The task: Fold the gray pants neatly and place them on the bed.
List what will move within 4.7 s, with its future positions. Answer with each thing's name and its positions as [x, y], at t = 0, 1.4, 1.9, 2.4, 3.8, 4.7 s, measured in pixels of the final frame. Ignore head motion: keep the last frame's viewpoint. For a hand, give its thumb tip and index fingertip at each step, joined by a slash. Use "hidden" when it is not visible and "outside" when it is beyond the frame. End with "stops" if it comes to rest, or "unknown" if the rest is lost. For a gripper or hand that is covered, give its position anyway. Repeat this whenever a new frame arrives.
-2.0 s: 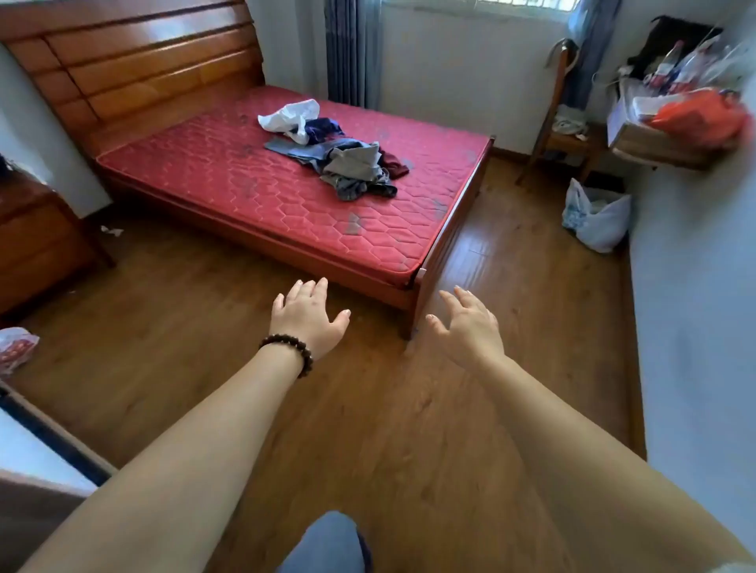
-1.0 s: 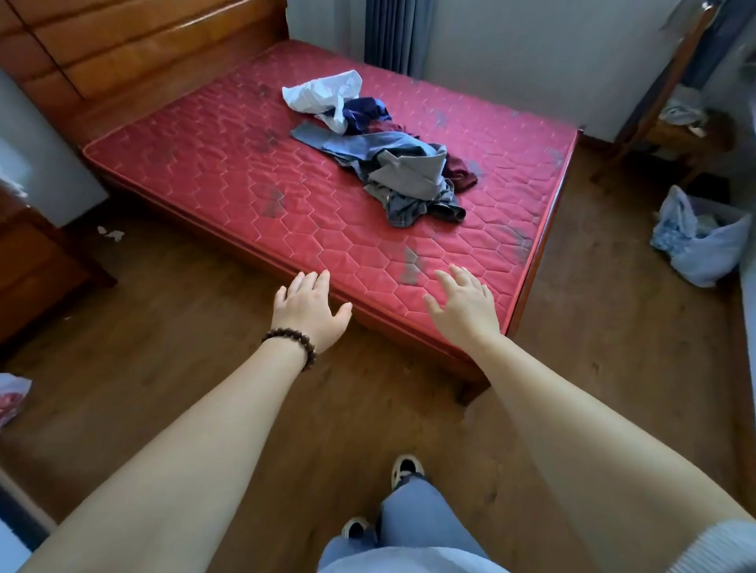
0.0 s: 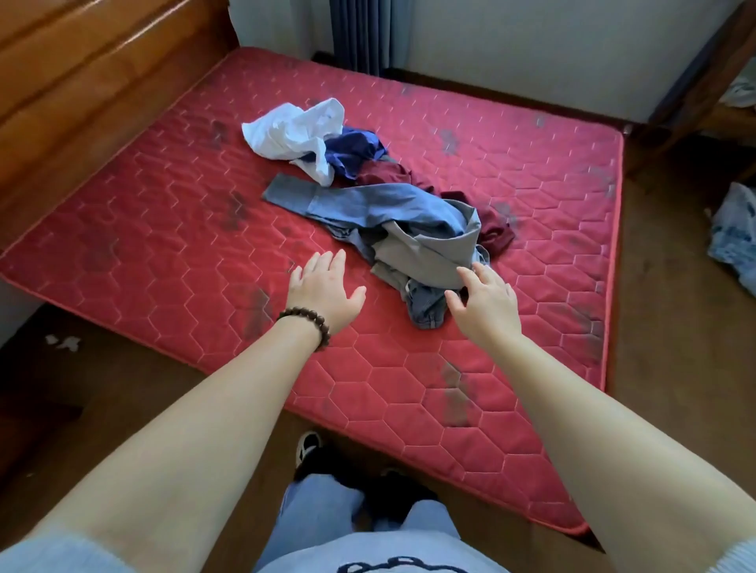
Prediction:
gray pants: [428, 256] [428, 256] [435, 257] [431, 123] [402, 74] [396, 19]
left hand: [359, 283]/[337, 246] [433, 233]/[434, 207] [431, 235]/[427, 239] [429, 41]/[420, 51] outside outside
right hand: [449, 290]/[461, 266] [454, 245]/[462, 211] [468, 244]/[463, 242] [481, 53]/[484, 65] outside outside

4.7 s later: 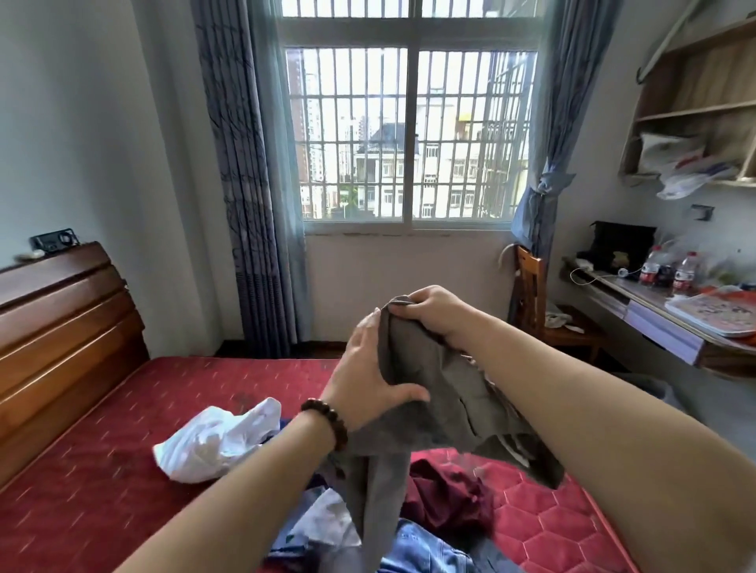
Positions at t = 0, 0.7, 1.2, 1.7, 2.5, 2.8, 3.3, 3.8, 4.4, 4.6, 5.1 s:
gray pants: [425, 413] [402, 378] [419, 397] [440, 423] [413, 424] [418, 413] [410, 419] [414, 452] hidden hidden hidden
left hand: [432, 395]/[384, 306] [412, 273]/[387, 296] [457, 339]/[398, 262] [351, 316]/[362, 320] [261, 310]/[273, 314] [258, 291]/[284, 296] [305, 297]/[281, 291] [259, 275]/[239, 280] outside unknown
right hand: [385, 307]/[390, 316] [446, 314]/[438, 265] [408, 277]/[421, 285] [458, 281]/[460, 281] [511, 295]/[492, 283] [541, 274]/[512, 286] [533, 319]/[549, 320] [591, 299]/[586, 308] outside unknown

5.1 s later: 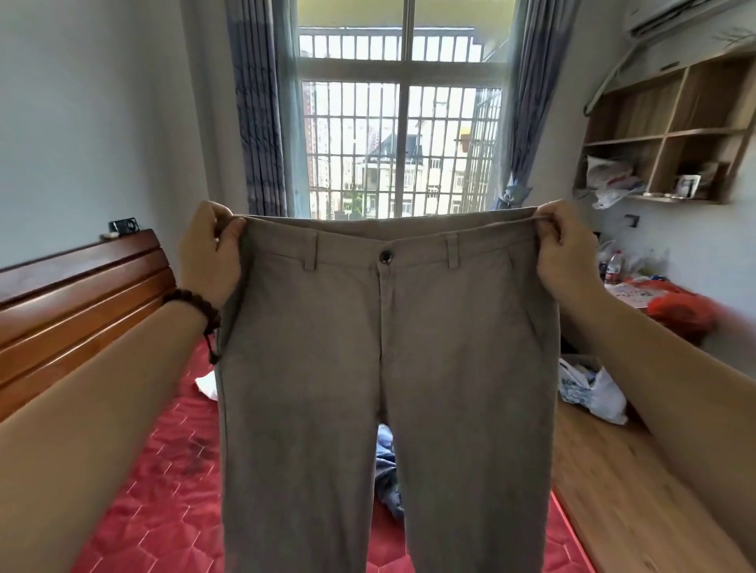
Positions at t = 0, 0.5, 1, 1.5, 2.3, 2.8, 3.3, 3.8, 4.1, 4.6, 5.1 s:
gray pants: [387, 402] [389, 426] [364, 440] [371, 410] [382, 410] [375, 401] [360, 411] [313, 451] [248, 474] [189, 519] [164, 461]
left hand: [240, 220]/[237, 223] [276, 269]/[274, 282] [396, 311]/[359, 289] [344, 263]/[330, 234] [333, 246]/[334, 242] [303, 218]/[301, 212] [290, 215]/[293, 207] [194, 278]/[201, 276] [100, 331]/[117, 321] [60, 405]/[54, 423] [74, 372]/[66, 383]
right hand: [540, 222]/[529, 225] [490, 270]/[494, 272] [376, 280]/[369, 285] [418, 290]/[419, 277] [423, 313]/[429, 294] [452, 378]/[456, 381] [434, 411]/[421, 381] [338, 353]/[332, 335] [272, 335]/[270, 328] [199, 382]/[206, 374] [159, 359]/[174, 361]

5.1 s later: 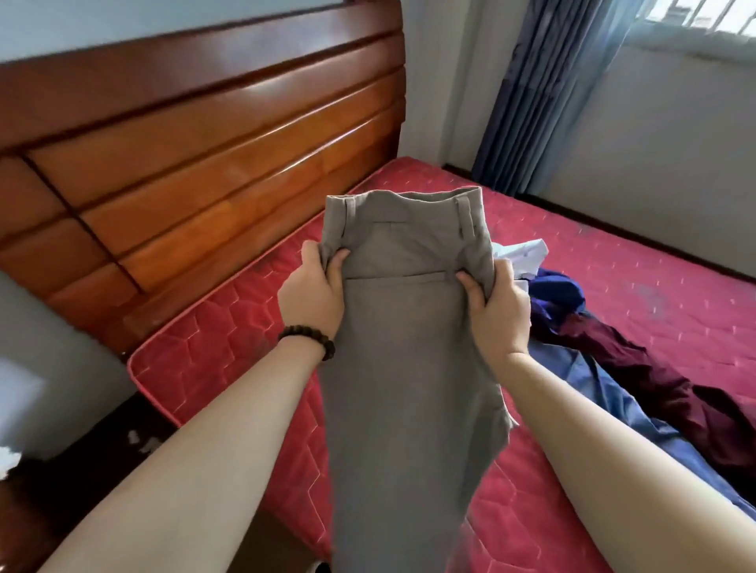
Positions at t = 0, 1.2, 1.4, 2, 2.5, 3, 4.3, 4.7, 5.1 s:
gray pants: [408, 396] [394, 384] [389, 379] [388, 395] [388, 395] [388, 395] [380, 424] [382, 301] [382, 301]
left hand: [335, 248]/[320, 262] [370, 310]/[368, 298] [371, 299]/[361, 280] [387, 343]/[386, 324] [372, 427]/[368, 399] [353, 512]/[346, 479] outside/[318, 558] [321, 572]/[326, 537] [369, 491]/[371, 461]
right hand: [466, 269]/[488, 280] [422, 314]/[418, 295] [421, 301]/[427, 284] [391, 342]/[397, 328] [376, 427]/[384, 407] [363, 511]/[373, 483] outside/[384, 566] outside/[402, 559] [375, 499]/[380, 470]

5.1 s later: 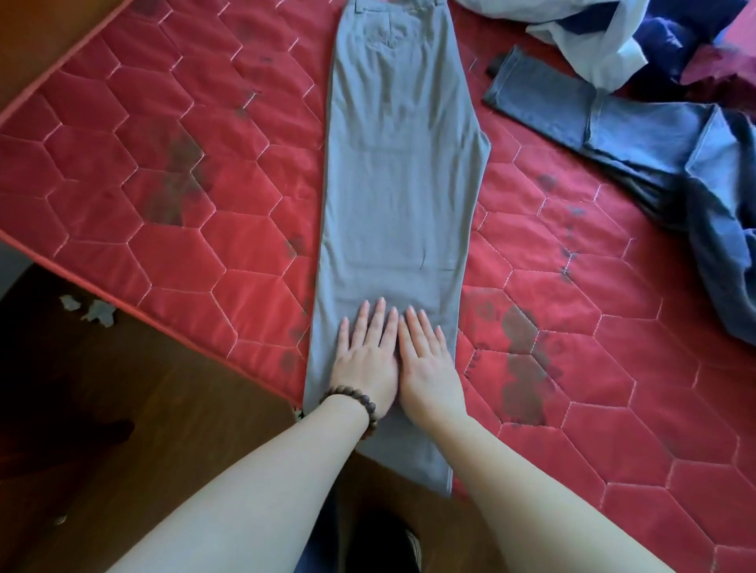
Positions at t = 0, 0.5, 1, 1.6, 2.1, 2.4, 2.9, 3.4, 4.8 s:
left hand: [390, 340]/[389, 301] [382, 182]/[379, 144] [369, 104]/[358, 72] [369, 111]/[359, 75] [369, 113]/[359, 77] [366, 111]/[359, 78] [364, 108]/[356, 82] [363, 110]/[353, 78] [378, 120]/[373, 88]
right hand: [401, 350]/[403, 311] [416, 173]/[424, 148] [413, 64]/[423, 38] [356, 12]/outside [344, 6]/outside [349, 19]/[347, 14] [335, 40]/[332, 26] [395, 54]/[397, 31] [430, 107]/[437, 85]

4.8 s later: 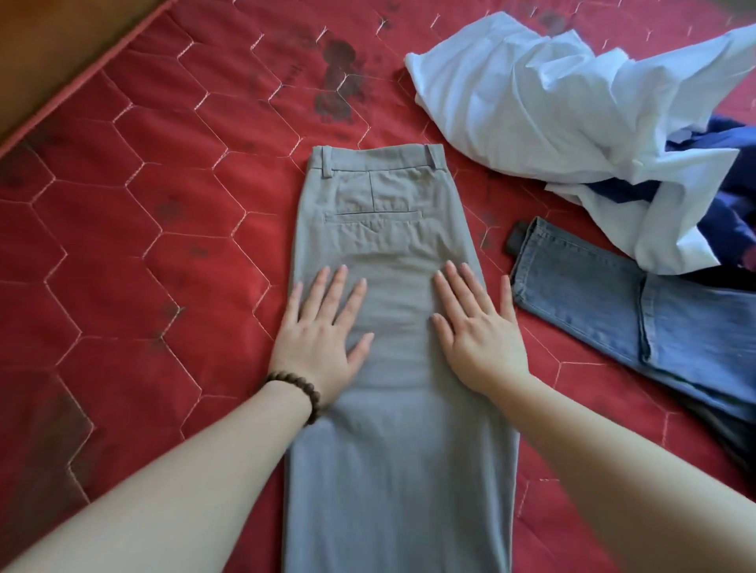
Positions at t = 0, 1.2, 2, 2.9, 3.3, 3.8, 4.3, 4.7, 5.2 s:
gray pants: [402, 396] [402, 396] [402, 396] [391, 421] [393, 357] [403, 352] [404, 338] [398, 358] [390, 403]
left hand: [365, 332]/[355, 281] outside outside outside outside outside outside outside outside
right hand: [436, 312]/[441, 273] outside outside outside outside outside [461, 531]/[476, 537] outside outside

